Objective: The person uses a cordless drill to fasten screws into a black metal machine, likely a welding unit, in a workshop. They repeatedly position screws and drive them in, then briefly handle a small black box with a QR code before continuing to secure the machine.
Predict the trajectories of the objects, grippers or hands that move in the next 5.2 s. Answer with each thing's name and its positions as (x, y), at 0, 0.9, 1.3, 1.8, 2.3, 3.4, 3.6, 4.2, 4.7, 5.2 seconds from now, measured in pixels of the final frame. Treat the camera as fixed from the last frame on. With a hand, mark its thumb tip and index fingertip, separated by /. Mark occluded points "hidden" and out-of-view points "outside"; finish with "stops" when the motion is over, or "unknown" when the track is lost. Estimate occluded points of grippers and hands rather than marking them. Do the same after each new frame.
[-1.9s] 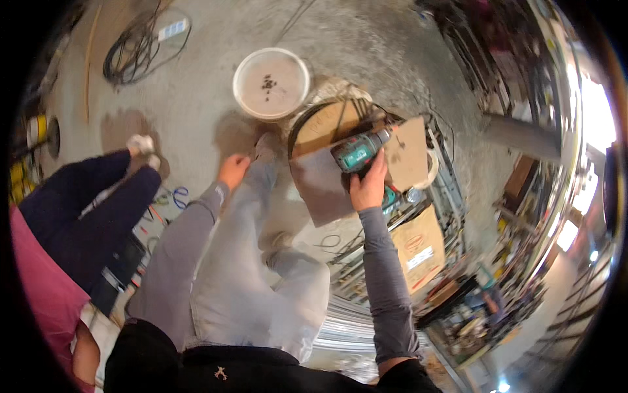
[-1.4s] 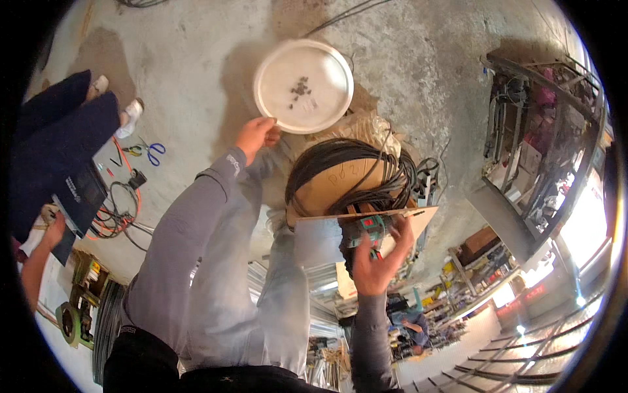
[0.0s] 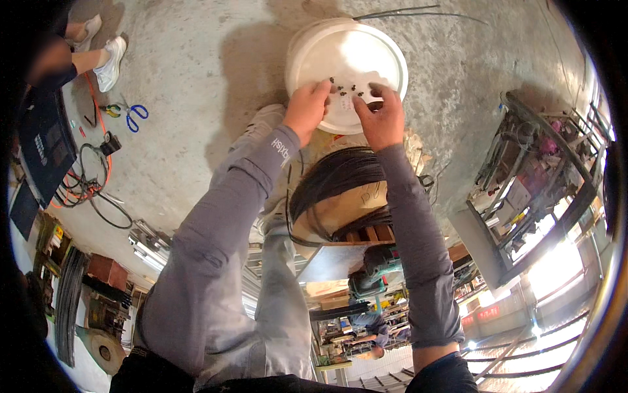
green cordless drill: (376, 267) (376, 267) (376, 267) (395, 228) (241, 323) (66, 263) (58, 249) (45, 228) (47, 219) (46, 222)
bunch of small black screws: (345, 90) (331, 114) hidden hidden hidden hidden hidden hidden hidden hidden
small black box with QR code: hidden hidden hidden hidden (42, 211) (42, 211) (42, 211) (42, 202) stops
small dark screw: hidden hidden hidden hidden hidden (62, 250) (51, 240) (37, 216) (25, 192) (28, 191)
left hand: (326, 82)/(330, 92) (335, 104)/(340, 105) (297, 164)/(308, 163) (235, 292)/(246, 292) (176, 302)/(182, 301) (60, 249)/(63, 248) (49, 239)/(52, 236) (47, 202)/(38, 197) (49, 200)/(42, 202) (50, 201)/(44, 202)
right hand: (357, 99)/(369, 90) (339, 122)/(342, 110) (393, 286)/(415, 273) (385, 232)/(413, 215) (245, 317)/(245, 303) (76, 267)/(72, 258) (66, 248)/(61, 235) (48, 231)/(42, 209) (49, 223)/(47, 206) (50, 223)/(49, 207)

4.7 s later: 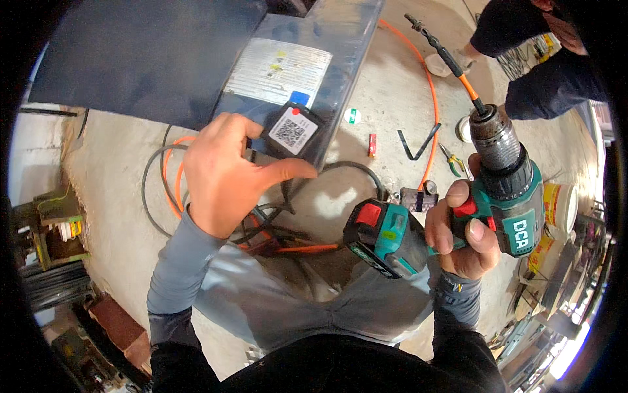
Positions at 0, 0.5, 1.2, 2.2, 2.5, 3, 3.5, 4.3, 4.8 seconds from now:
green cordless drill: (489, 204) (476, 212) (466, 219) (463, 201) (444, 163) (411, 177) (417, 182) (395, 194) (392, 198)
small black box with QR code: (292, 131) (314, 135) (307, 135) stops
dark hinged metal welder cover panel: (142, 59) (142, 59) (142, 59) (142, 59) (142, 59) (161, 74) (153, 76) (186, 69) (169, 72)
small dark screw: (410, 19) (399, 34) (379, 42) (371, 44) (385, 32) (353, 23) (350, 26) (314, 45) (300, 50)
left hand: (297, 164)/(256, 134) (321, 173)/(271, 148) (314, 177)/(271, 126) (291, 175)/(264, 126) (207, 143)/(178, 143) (210, 127)/(187, 122) (210, 125)/(183, 120) (223, 120)/(210, 119) (239, 174)/(201, 160)
right hand: (481, 228)/(461, 173) (463, 234)/(448, 184) (450, 235)/(435, 189) (439, 217)/(433, 171) (419, 149)/(419, 125) (365, 161)/(383, 127) (364, 169)/(387, 136) (344, 187)/(375, 135) (339, 200)/(357, 153)

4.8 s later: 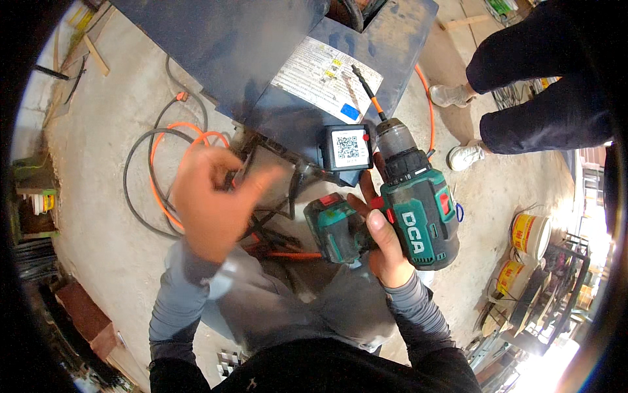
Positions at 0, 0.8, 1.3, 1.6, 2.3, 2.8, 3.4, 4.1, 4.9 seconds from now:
green cordless drill: (410, 214) (415, 219) (411, 217) (421, 219) (469, 145) (465, 144) (461, 128) (424, 97) (438, 97)
small black box with QR code: (347, 148) (347, 154) (348, 158) (348, 159) (349, 155) (345, 154) (338, 163) (337, 166) (349, 158)
small dark screw: (354, 68) (357, 67) (343, 76) (355, 72) hidden hidden hidden hidden hidden
left hand: (272, 176)/(233, 154) (338, 182)/(333, 129) (336, 190)/(329, 131) (336, 194)/(333, 132) (343, 182)/(330, 127) (336, 180)/(331, 124) (335, 180)/(326, 131) (337, 180)/(334, 127) (338, 176)/(331, 126)
right hand: (371, 212)/(384, 171) (379, 216)/(395, 167) (377, 220)/(381, 174) (390, 224)/(386, 183) (445, 268)/(429, 134) (459, 227)/(419, 117) (436, 230)/(403, 121) (439, 210)/(401, 108) (408, 205)/(364, 106)

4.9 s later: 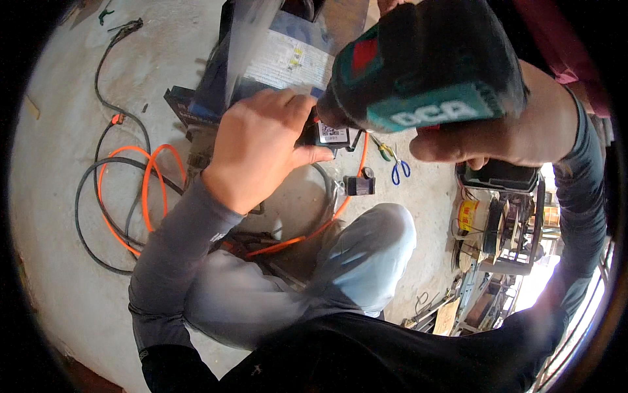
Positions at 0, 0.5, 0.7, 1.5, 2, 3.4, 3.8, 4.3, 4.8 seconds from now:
green cordless drill: (427, 74) (413, 86) (416, 84) (401, 94) (402, 98) (443, 233) (443, 225) (420, 231) (369, 209)
small dark screw: hidden hidden hidden hidden hidden hidden hidden (310, 212) (295, 188)
left hand: (317, 153)/(305, 108) (311, 149)/(297, 112) (314, 149)/(300, 111) (281, 159)/(262, 162) (270, 178)/(285, 172) (137, 101)/(136, 118) (156, 144)/(169, 141) (301, 204)/(309, 206) (290, 190)/(294, 190)
right hand: (412, 153)/(372, 83) (428, 163)/(398, 97) (420, 171)/(389, 105) (391, 183)/(366, 138) (396, 183)/(378, 143) (430, 246)/(430, 234) (426, 238)/(425, 226) (405, 234)/(397, 207) (362, 226)/(359, 207)

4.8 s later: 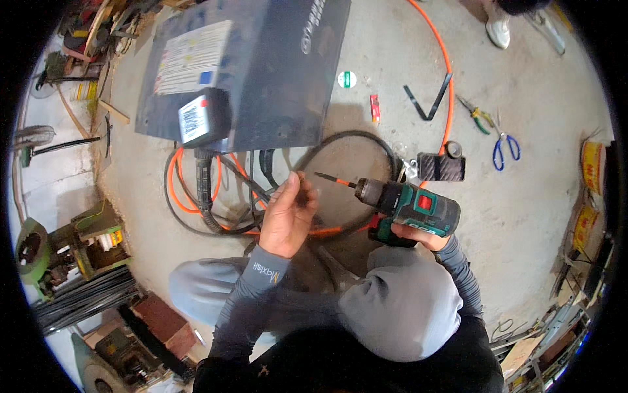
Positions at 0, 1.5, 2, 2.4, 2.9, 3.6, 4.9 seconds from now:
green cordless drill: (412, 208) (414, 205) (421, 193) (420, 198) (420, 195) (425, 194) (426, 191)
small dark screw: (297, 174) (333, 164) (343, 124) (343, 132) (339, 126) (350, 116) (348, 121)
left hand: (287, 178)/(299, 177) (325, 168)/(335, 161) (227, 151)/(235, 146) (222, 153)/(224, 151) (224, 159)/(228, 155) (255, 153)/(252, 152) (240, 131)/(185, 134)
right hand: (396, 232)/(396, 203) (402, 218)/(386, 210) (411, 209)/(393, 202) (409, 217)/(390, 205) (408, 210)/(391, 202) (412, 209)/(396, 170) (413, 207)/(394, 196)

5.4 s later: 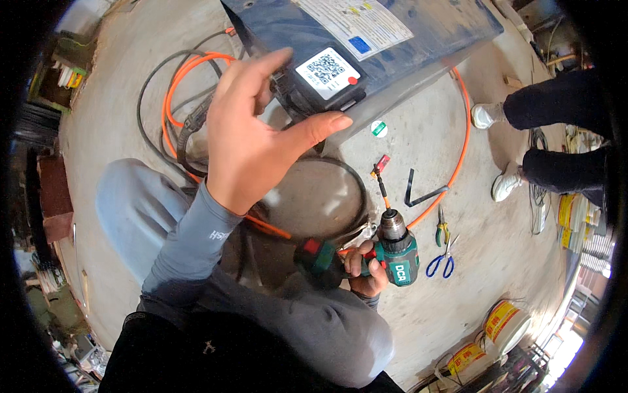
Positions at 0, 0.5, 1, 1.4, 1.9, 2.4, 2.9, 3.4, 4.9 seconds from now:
green cordless drill: (391, 260) (401, 261) (427, 271) (433, 275) (362, 244) (365, 237) (381, 247) (411, 260) (423, 274)
small black box with QR code: (327, 78) (323, 62) stops
small dark screw: (375, 167) (389, 168) (430, 173) (439, 182) (332, 146) (339, 132) (343, 144) (392, 153) hidden
left hand: (330, 116)/(294, 61) (327, 130)/(290, 85) (318, 125)/(312, 109) (316, 160)/(310, 147) (330, 157)/(337, 153) (301, 134)/(297, 126) (295, 106)/(290, 116) (327, 119)/(321, 118) (344, 142)/(331, 143)
right hand: (376, 264)/(362, 248) (386, 267)/(375, 249) (410, 276)/(409, 250) (414, 282)/(409, 260) (333, 256)/(336, 235) (344, 245)/(344, 226) (357, 252)/(351, 229) (395, 264)/(404, 230) (397, 271)/(404, 246)

